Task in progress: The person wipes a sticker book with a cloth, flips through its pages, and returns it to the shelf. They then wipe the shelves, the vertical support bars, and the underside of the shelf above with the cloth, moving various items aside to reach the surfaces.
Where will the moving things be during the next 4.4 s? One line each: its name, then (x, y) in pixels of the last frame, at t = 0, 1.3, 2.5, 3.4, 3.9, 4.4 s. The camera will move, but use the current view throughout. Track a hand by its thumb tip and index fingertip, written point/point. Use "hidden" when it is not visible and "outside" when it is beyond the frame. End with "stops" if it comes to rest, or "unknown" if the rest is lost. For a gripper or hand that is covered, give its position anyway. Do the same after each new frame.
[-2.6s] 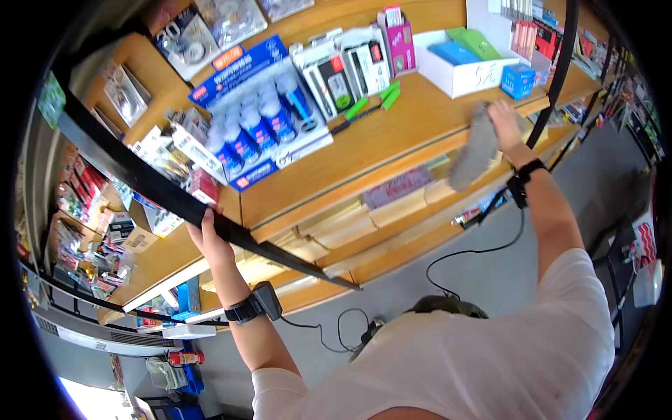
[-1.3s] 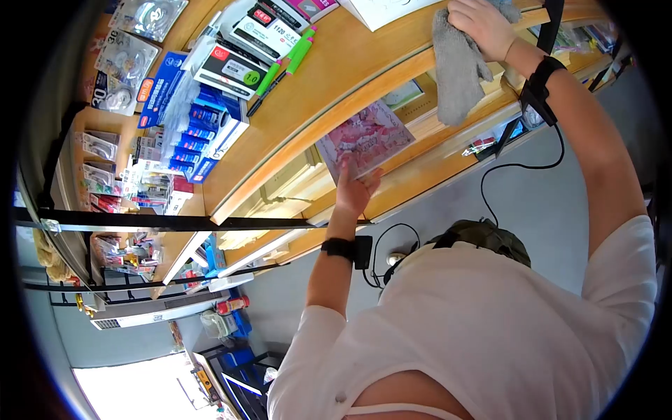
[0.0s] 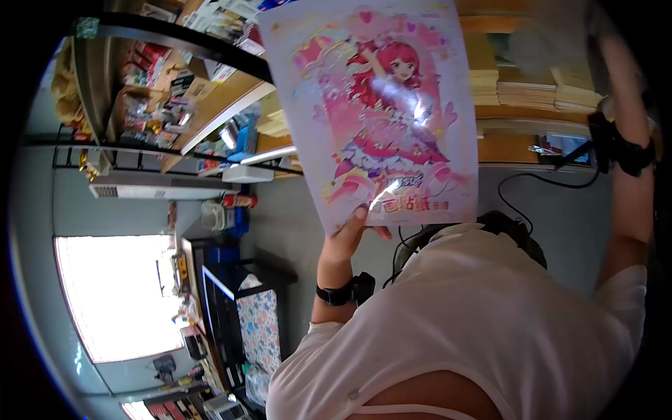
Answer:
pink sticker book: (380, 113) (393, 71) (397, 50) (395, 29) (400, 21) (407, 31)
gray cleaning cloth: (546, 37) (525, 173) (481, 133) (500, 92) (535, 53) (543, 87)
left hand: (362, 210)/(370, 190) (345, 116)/(364, 114) (395, 120)/(391, 109) (387, 106)/(354, 78) (356, 96)/(351, 76) (363, 96)/(348, 77)

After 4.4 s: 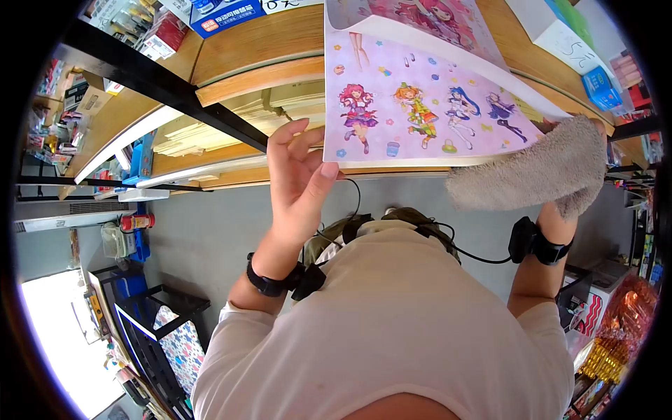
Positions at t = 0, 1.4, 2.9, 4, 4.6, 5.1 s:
pink sticker book: (415, 73) (458, 66) (460, 73) (448, 148) (427, 94) (430, 94)
gray cleaning cloth: (538, 170) (576, 158) (552, 190) (567, 239) (553, 224) (564, 118)
left hand: (334, 163)/(305, 121) (417, 122)/(428, 108) (385, 122)/(406, 99) (404, 119)/(407, 109) (394, 99)/(389, 73) (414, 105)/(413, 83)
right hand: (559, 125)/(572, 124) (573, 143)/(569, 124) (571, 154)/(559, 158) (578, 253)/(579, 240) (551, 245)/(560, 227) (587, 131)/(586, 122)

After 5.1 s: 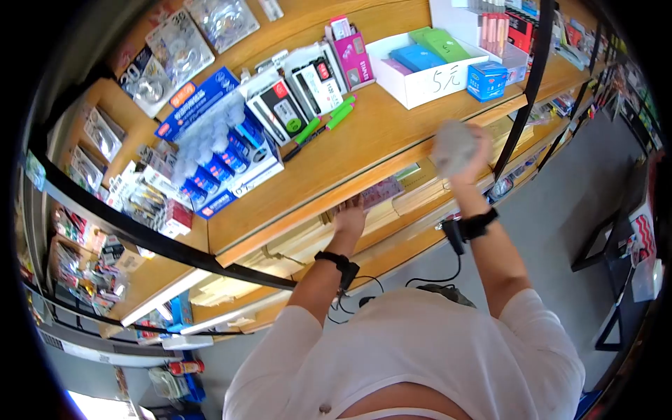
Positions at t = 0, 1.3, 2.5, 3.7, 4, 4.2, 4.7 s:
pink sticker book: (376, 194) hidden (399, 176) stops
gray cleaning cloth: (454, 148) (418, 157) (481, 146) (492, 127) (440, 148) (438, 142) (426, 126)
left hand: (366, 211)/(359, 195) (396, 175)/(408, 144) (404, 169)/(365, 127) (405, 163)/(371, 134) (396, 167)/(373, 155) (321, 185)/(315, 177) (264, 186)/(261, 186)
right hand: (476, 138)/(472, 132) (410, 184)/(413, 141) (473, 157)/(480, 151) (485, 128)/(494, 113) (431, 157)/(441, 134) (432, 147)/(432, 121) (426, 132)/(417, 111)

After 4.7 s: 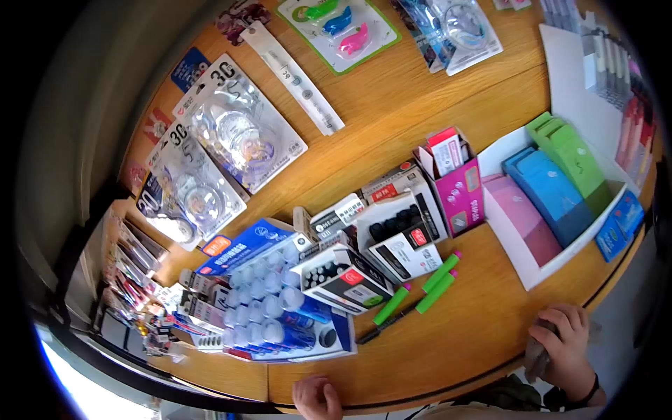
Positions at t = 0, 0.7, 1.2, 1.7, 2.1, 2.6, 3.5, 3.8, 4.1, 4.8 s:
gray cleaning cloth: (540, 352) (541, 346) (547, 345) (402, 405) (410, 405) (426, 409) (575, 343) hidden hidden hidden
left hand: (329, 385)/(326, 380) (336, 378)/(332, 378) (330, 382)/(328, 383) (321, 398)/(324, 403) (322, 404)/(319, 408) (330, 408)/(319, 407) (484, 417)/(484, 417) (556, 362)/(553, 370) (565, 332)/(566, 337) (568, 325)/(567, 336)
right hand: (536, 352)/(538, 329) (538, 348)/(536, 333) (540, 343)/(552, 320) outside/(352, 401) (393, 403)/(393, 381) (417, 398)/(421, 393) (558, 355)/(559, 348) unknown

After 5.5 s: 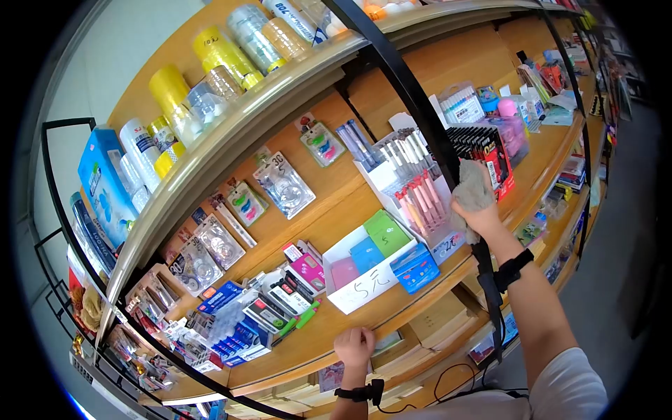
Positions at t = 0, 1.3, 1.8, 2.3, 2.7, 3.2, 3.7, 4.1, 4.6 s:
gray cleaning cloth: (472, 194) (494, 238) (501, 220) (502, 215) (494, 229) (532, 174) (544, 159) (552, 150) (560, 136)
left hand: (363, 329)/(362, 337) (484, 243)/(460, 228) (483, 232)/(464, 222) (485, 229)/(472, 223) (485, 229)/(463, 219) (483, 222)/(452, 223) (529, 199)/(525, 189) (527, 186)/(521, 186) (557, 162)/(553, 155)
right hand: (452, 200)/(472, 161) (490, 253)/(484, 216) (502, 231)/(490, 205) (507, 224)/(491, 207) (498, 235)/(484, 219) (535, 182)/(522, 171) (543, 170)/(531, 161) (554, 155)/(544, 144) (562, 141)/(553, 130)

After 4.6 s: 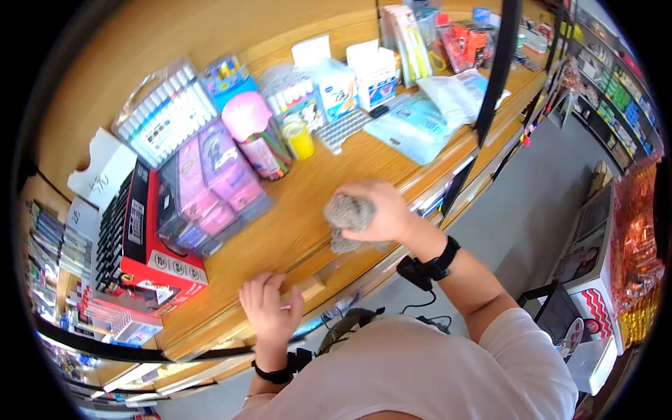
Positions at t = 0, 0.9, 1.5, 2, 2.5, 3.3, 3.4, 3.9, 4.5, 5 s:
gray cleaning cloth: (350, 217) (432, 171) (482, 185) (524, 73) (508, 42) (482, 56) (463, 90) (509, 84) hidden hidden
left hand: (291, 290)/(281, 279) (440, 183)/(421, 163) (454, 186)/(402, 179) (534, 80)/(513, 55) (508, 29)/(490, 5) (489, 36)/(462, 38) (467, 69)/(440, 65) (505, 80)/(499, 49) unknown
right hand: (346, 232)/(339, 195) (439, 182)/(430, 157) (495, 167)/(502, 148) (545, 114)/(555, 88) (522, 79)/(523, 73) (527, 80)/(525, 80) (528, 79)/(527, 80) (529, 79)/(527, 81) stops

